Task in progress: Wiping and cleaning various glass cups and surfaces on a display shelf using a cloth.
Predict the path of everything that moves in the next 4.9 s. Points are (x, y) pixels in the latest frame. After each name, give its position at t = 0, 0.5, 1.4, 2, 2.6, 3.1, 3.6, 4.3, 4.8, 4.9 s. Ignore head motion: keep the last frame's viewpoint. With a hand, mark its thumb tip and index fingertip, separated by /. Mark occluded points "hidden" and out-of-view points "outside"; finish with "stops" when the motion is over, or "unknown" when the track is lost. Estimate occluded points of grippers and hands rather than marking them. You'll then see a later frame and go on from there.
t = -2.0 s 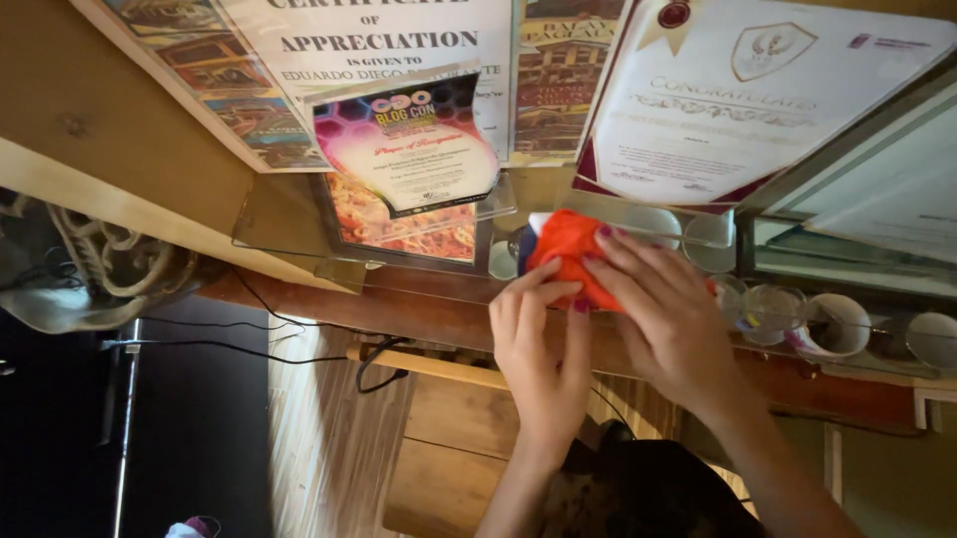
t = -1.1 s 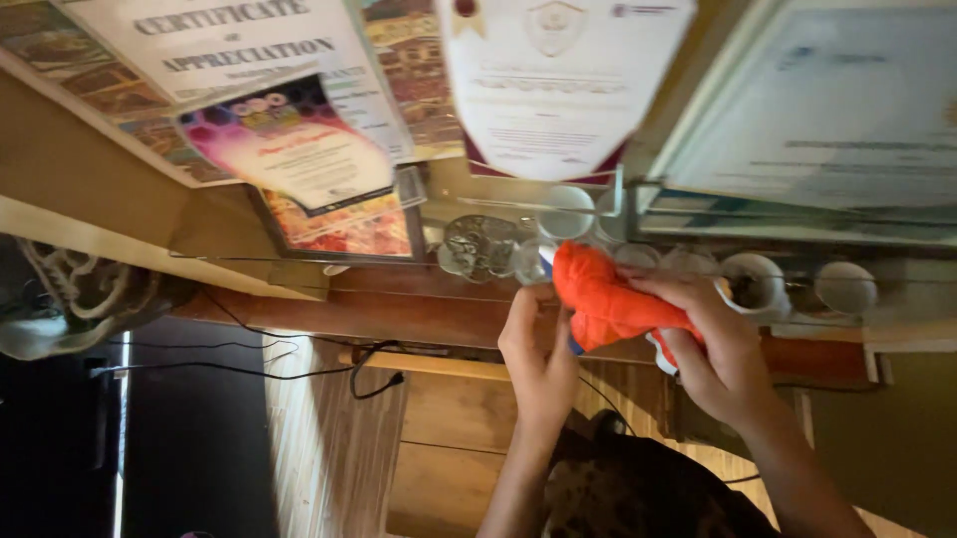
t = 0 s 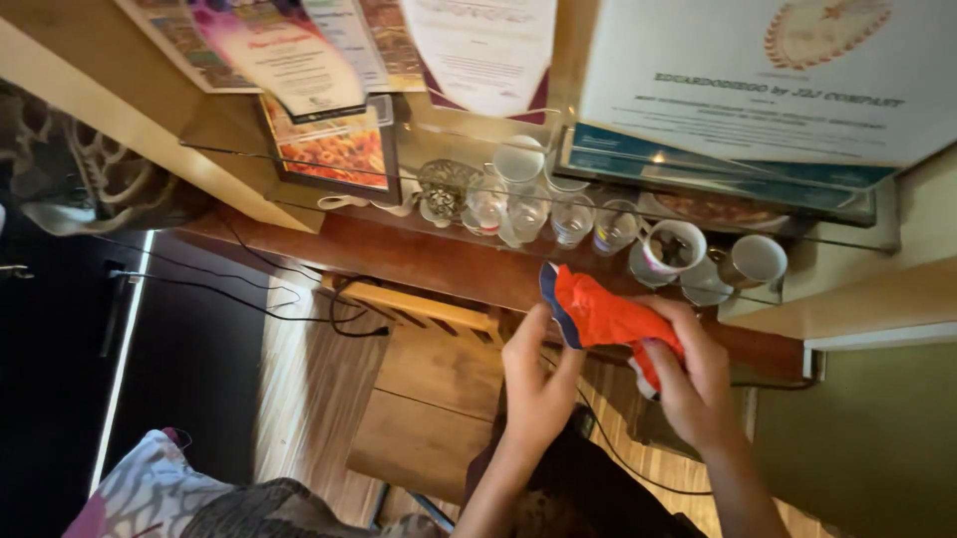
orange, navy and white cloth: (606, 317) (485, 326) (411, 337) (430, 251) (383, 162) (383, 221) (479, 277) (667, 298) (842, 224) (813, 206)
left hand: (581, 330)/(577, 314) (483, 350)/(478, 316) (404, 346)/(403, 320) (396, 296)/(399, 284) (402, 222)/(393, 207) (429, 267)/(426, 247) (485, 301)/(488, 289) (607, 289)/(613, 284) (718, 231)/(737, 205) (711, 221)/(723, 180)
right hand: (649, 338)/(640, 303) (504, 354)/(491, 293) (433, 351)/(424, 306) (452, 263)/(445, 220) (409, 194)/(385, 146) (412, 241)/(387, 209) (497, 301)/(496, 266) (686, 325)/(697, 283) (856, 266)/(884, 215) (823, 244)/(850, 192)

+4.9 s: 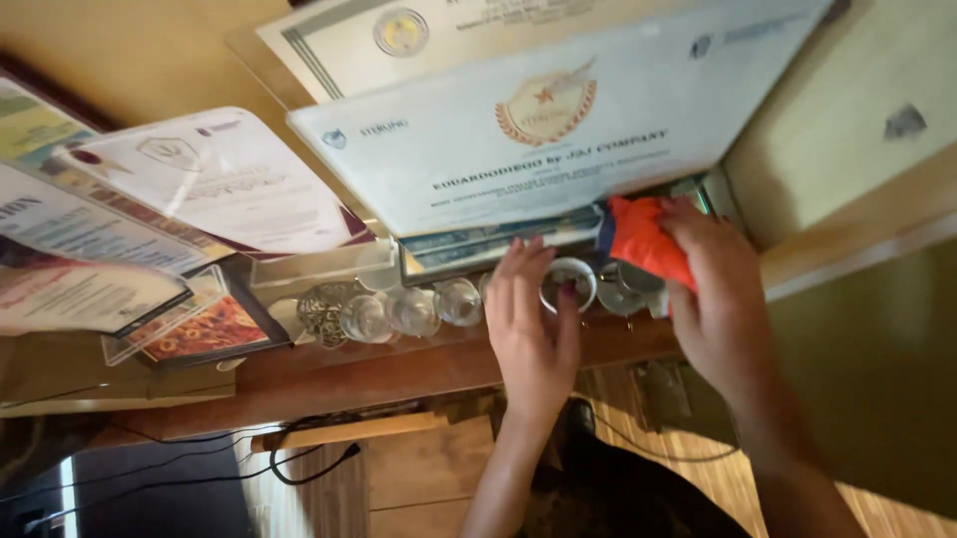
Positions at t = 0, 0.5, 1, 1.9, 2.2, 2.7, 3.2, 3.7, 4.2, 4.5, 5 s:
orange, navy and white cloth: (648, 239) (546, 256) (662, 224) (627, 229) (504, 250) (636, 230) (478, 260) (557, 333) (651, 345) (699, 351) (669, 330)
left hand: (560, 292)/(549, 252) (580, 304)/(540, 250) (571, 290)/(552, 250) (488, 295)/(450, 259) (492, 301)/(450, 263) (490, 301)/(459, 266) (489, 311)/(453, 273) (509, 351)/(509, 338) (601, 374)/(609, 363) (638, 372)/(648, 362) (617, 354)/(625, 338)
right hand: (675, 270)/(670, 220) (579, 280)/(556, 231) (683, 243)/(670, 202) (646, 269)/(634, 227) (525, 273)/(507, 237) (634, 248)/(629, 222) (495, 281)/(476, 246) (569, 348)/(553, 310) (672, 361)/(679, 326) (720, 361)/(725, 336) (689, 340)/(690, 330)

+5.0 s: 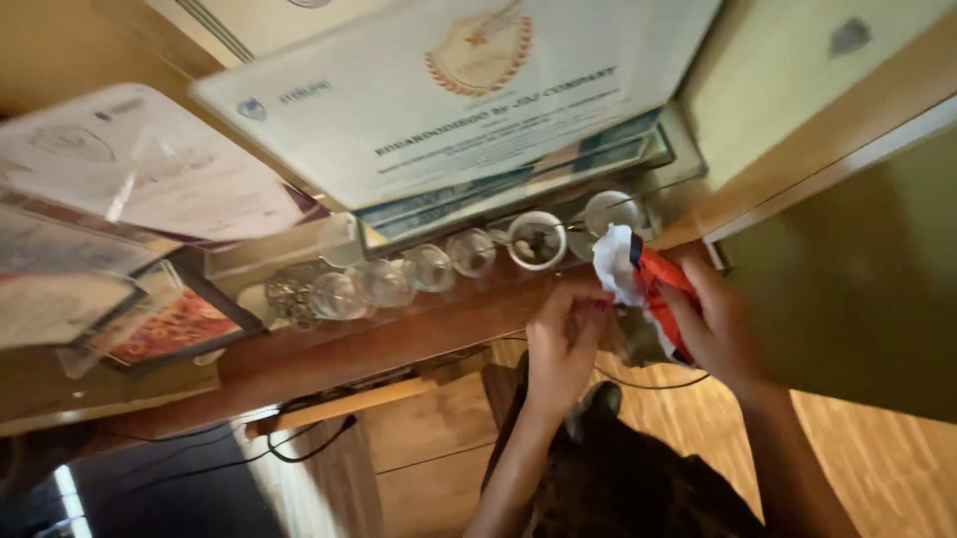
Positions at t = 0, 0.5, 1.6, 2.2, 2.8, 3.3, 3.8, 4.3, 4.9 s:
orange, navy and white cloth: (643, 281) (606, 251) (684, 341) (831, 308) (678, 307) (671, 260) (616, 290) (610, 272) (602, 299)
small cup with white inside and gold handle: (610, 214) (613, 203) (688, 276) (753, 298) (658, 287) (601, 281) (593, 267) (587, 277) (587, 284)
left hand: (593, 312)/(600, 296) (581, 276)/(592, 255) (654, 318)/(671, 252) (770, 337)/(735, 268) (673, 318)/(648, 256) (614, 312)/(595, 247) (608, 306)/(595, 238) (617, 312)/(595, 238) (612, 309)/(598, 247)
right hand: (663, 288)/(664, 278) (623, 261)/(617, 231) (698, 345)/(690, 319) (874, 299)/(907, 269) (712, 298)/(669, 265) (675, 268)/(695, 213) (616, 313)/(601, 271) (625, 298)/(607, 255) (605, 306)/(602, 288)

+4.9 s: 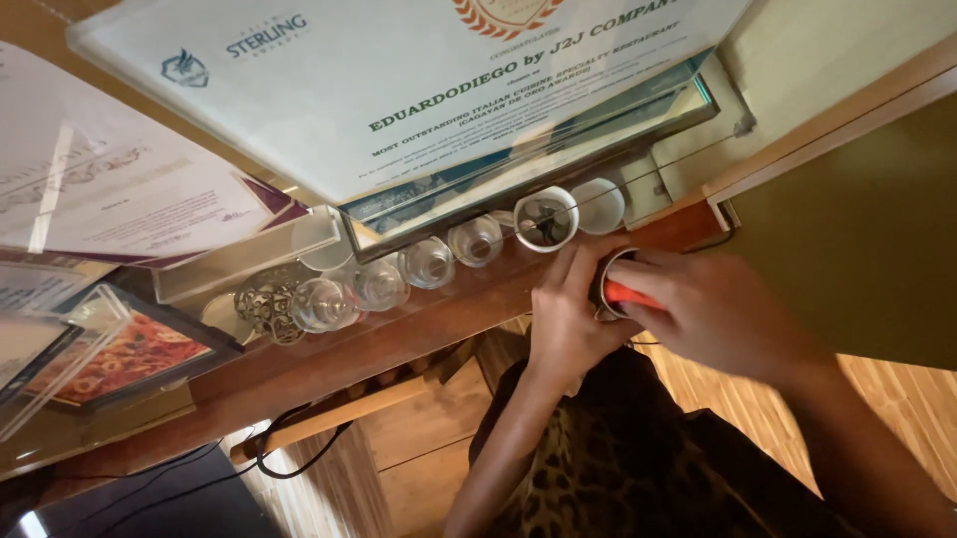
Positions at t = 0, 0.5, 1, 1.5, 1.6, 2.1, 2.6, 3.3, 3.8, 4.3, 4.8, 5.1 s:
orange, navy and white cloth: (628, 294) (744, 263) (612, 304) (653, 290) (697, 272) (661, 244) (653, 286) (676, 260) (716, 308) (690, 349) (627, 421) (554, 427)
small cup with white inside and gold handle: (616, 282) (612, 283) (620, 286) (607, 288) (600, 285) (629, 288) (598, 251) (620, 259) (644, 276) (638, 301) (576, 383) (507, 396)
left hand: (638, 305)/(623, 239) (629, 314)/(606, 243) (630, 312)/(619, 246) (645, 317)/(614, 247) (636, 314)/(607, 254) (666, 315)/(632, 254) (621, 268)/(594, 235) (645, 278)/(616, 250) (668, 304)/(629, 255) (661, 338)/(624, 276) (573, 421)/(538, 396) (503, 428)/(484, 433)
right hand: (632, 303)/(627, 282) (795, 300)/(765, 246) (620, 317)/(621, 292) (663, 312)/(646, 284) (730, 282)/(723, 245) (683, 277)/(684, 209) (664, 310)/(686, 265) (677, 282)/(696, 245) (714, 295)/(735, 240) (653, 345)/(659, 316) (589, 416)/(595, 396) (525, 423)/(525, 407)

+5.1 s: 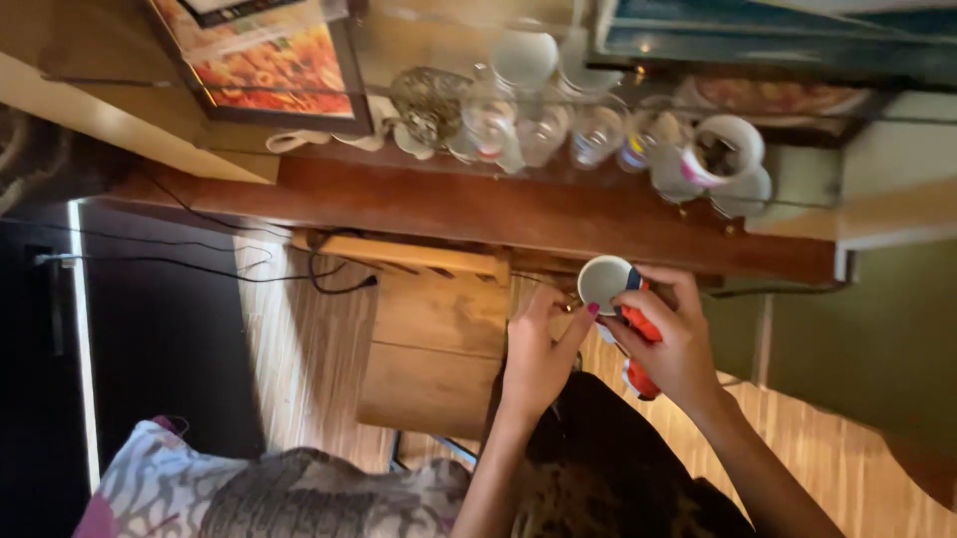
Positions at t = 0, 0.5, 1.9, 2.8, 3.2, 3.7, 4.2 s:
orange, navy and white cloth: (637, 332) (562, 266) (564, 233) (560, 225) (558, 224) (562, 229) (579, 274)
small cup with white inside and gold handle: (607, 284) (537, 220) (550, 183) hidden hidden hidden hidden
left hand: (590, 309)/(565, 307) (521, 237)/(507, 238) (543, 215)/(537, 194) (552, 213)/(545, 190) (548, 213)/(540, 191) (548, 209)/(531, 185) (573, 236)/(565, 218)
right hand: (607, 318)/(621, 300) (541, 255)/(548, 233) (556, 207)/(563, 194) (553, 216)/(550, 182) (546, 209)/(552, 172) (554, 220)/(560, 184) (564, 235)/(563, 212)

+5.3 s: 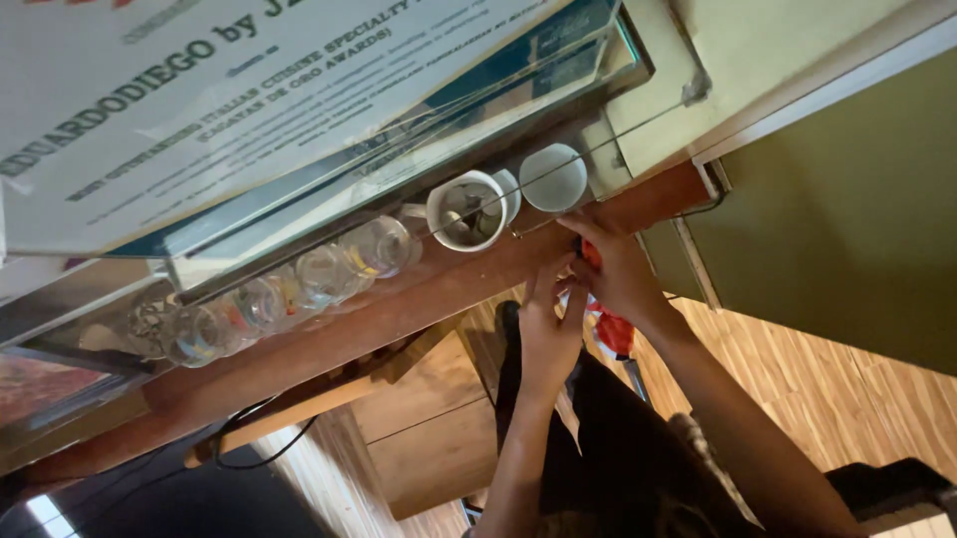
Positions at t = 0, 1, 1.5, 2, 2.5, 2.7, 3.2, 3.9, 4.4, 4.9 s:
orange, navy and white cloth: (607, 311) (581, 307) (541, 321) (508, 313) (498, 317) (501, 324) (495, 325) (517, 356) (523, 428) (434, 368)
white teacup with gold handle: (553, 178) (553, 178) (501, 233) hidden hidden hidden hidden hidden hidden hidden
left hand: (579, 285)/(570, 255) (539, 264)/(523, 238) (511, 294)/(473, 279) (464, 288)/(434, 272) (462, 284)/(429, 267) (460, 291)/(424, 273) (458, 263)/(422, 237) (469, 320)/(464, 308) (458, 390)/(457, 382) (386, 351)/(380, 339)
right hand: (574, 260)/(562, 216) (555, 254)/(556, 237) (506, 265)/(513, 257) (472, 257)/(486, 246) (472, 255)/(469, 219) (473, 264)/(474, 247) (472, 268)/(467, 227) (489, 314)/(477, 292) (485, 377)/(473, 364) (379, 313)/(354, 260)

